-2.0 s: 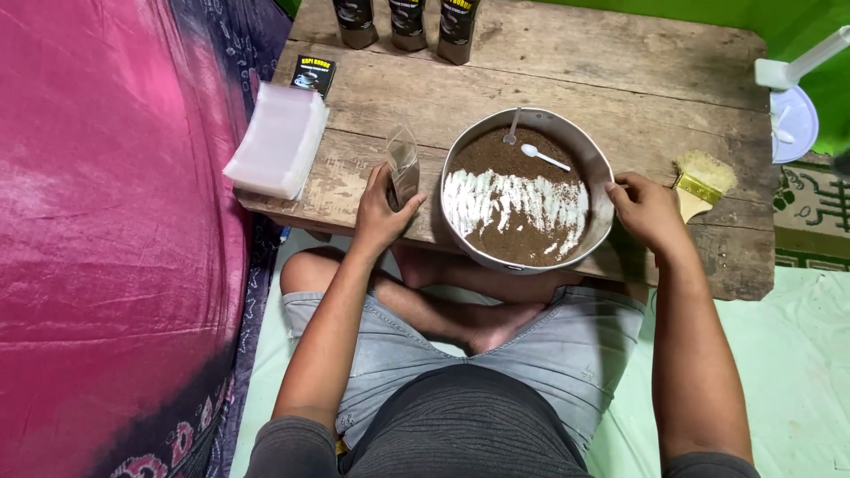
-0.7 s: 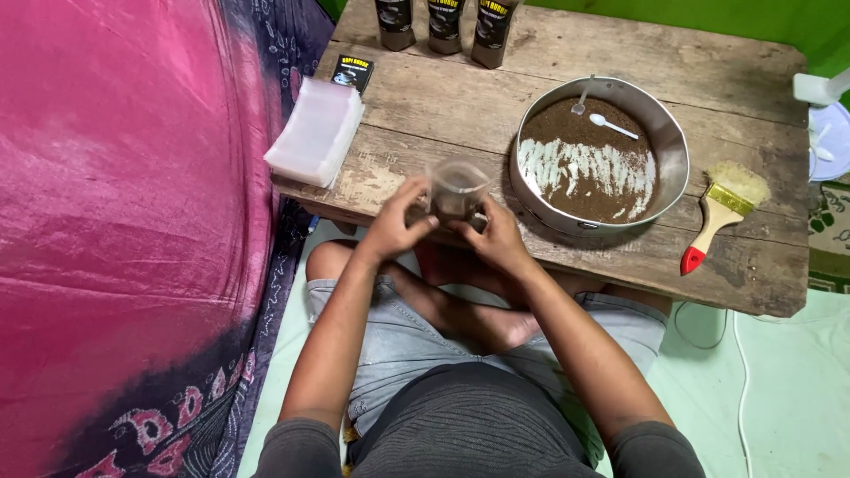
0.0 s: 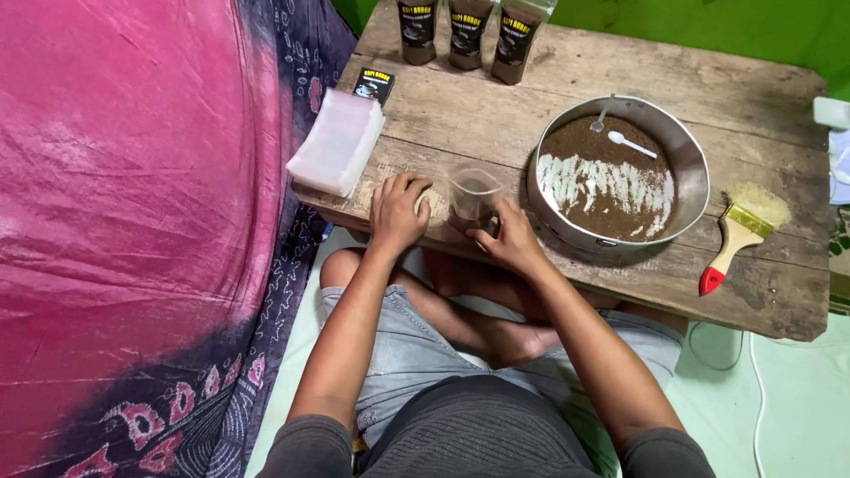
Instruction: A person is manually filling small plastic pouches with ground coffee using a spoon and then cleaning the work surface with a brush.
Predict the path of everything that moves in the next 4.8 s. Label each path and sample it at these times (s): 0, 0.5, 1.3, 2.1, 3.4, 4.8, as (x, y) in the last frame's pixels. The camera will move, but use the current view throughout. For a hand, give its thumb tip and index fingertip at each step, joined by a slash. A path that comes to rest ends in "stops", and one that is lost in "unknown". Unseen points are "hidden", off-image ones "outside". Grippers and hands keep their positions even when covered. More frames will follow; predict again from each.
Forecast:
clear coffee pouch with black label: (473, 202) (477, 203) (475, 205) (469, 177) (506, 251) (535, 246)
left hand: (427, 202)/(429, 185) (429, 205)/(431, 187) (481, 228)/(463, 205) (470, 208)/(449, 196) (508, 289)/(506, 257) (492, 248)/(465, 261)
right hand: (468, 233)/(481, 210) (471, 231)/(480, 213) (484, 236)/(488, 214) (492, 224)/(488, 197) (587, 251)/(604, 265) (542, 279)/(539, 249)

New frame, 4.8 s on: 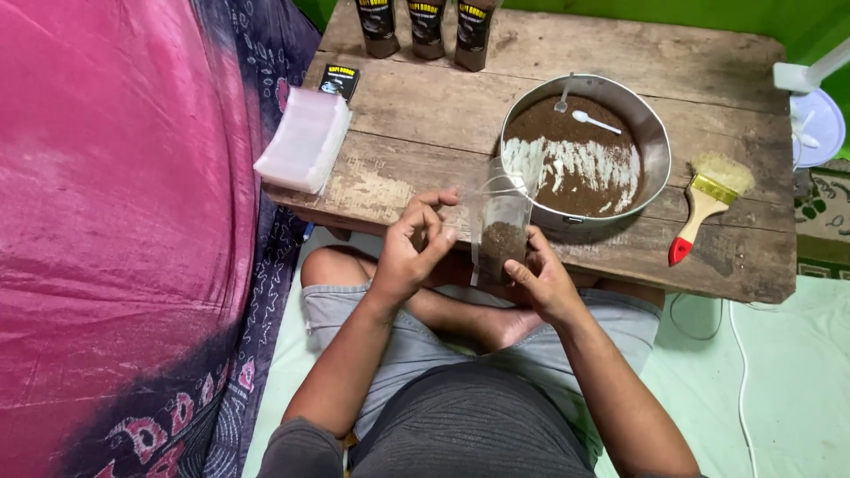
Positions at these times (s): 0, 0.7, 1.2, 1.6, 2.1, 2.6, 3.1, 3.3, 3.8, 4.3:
clear coffee pouch with black label: (503, 228) (502, 237) (477, 239) (466, 250) (467, 247) (504, 236) (477, 235) (485, 239) (487, 247) (441, 198)
left hand: (457, 233)/(432, 247) (485, 261)/(476, 208) (500, 258)/(503, 232) (470, 244)/(491, 210) (491, 250)/(494, 217) (503, 280)/(477, 205) (485, 266)/(464, 223) (487, 274)/(469, 230) (469, 269)/(469, 235) (420, 207)/(425, 197)
right hand: (511, 260)/(508, 232) (509, 268)/(501, 236) (502, 266)/(505, 245) (486, 290)/(504, 264) (492, 283)/(505, 267) (493, 289)/(489, 263) (506, 275)/(521, 274) (547, 275)/(561, 291) (488, 284)/(491, 274) (454, 224)/(460, 205)

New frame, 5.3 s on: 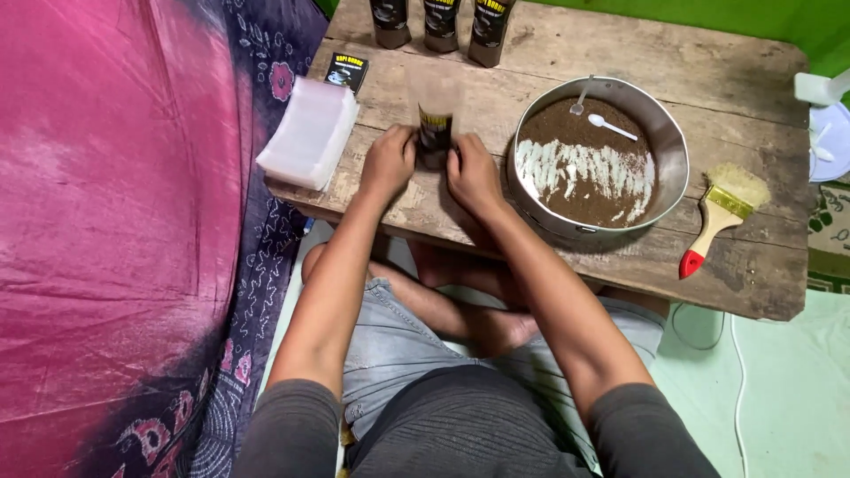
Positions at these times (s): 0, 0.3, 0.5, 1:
clear coffee pouch with black label: (434, 126) (437, 109) (429, 116) (420, 141)
left hand: (411, 142)/(418, 135) (417, 129)/(414, 129) (407, 137)/(408, 137) (378, 174)/(384, 159)
right hand: (451, 151)/(449, 145) (451, 137)/(446, 127) (445, 146)/(441, 143) (469, 208)/(467, 174)

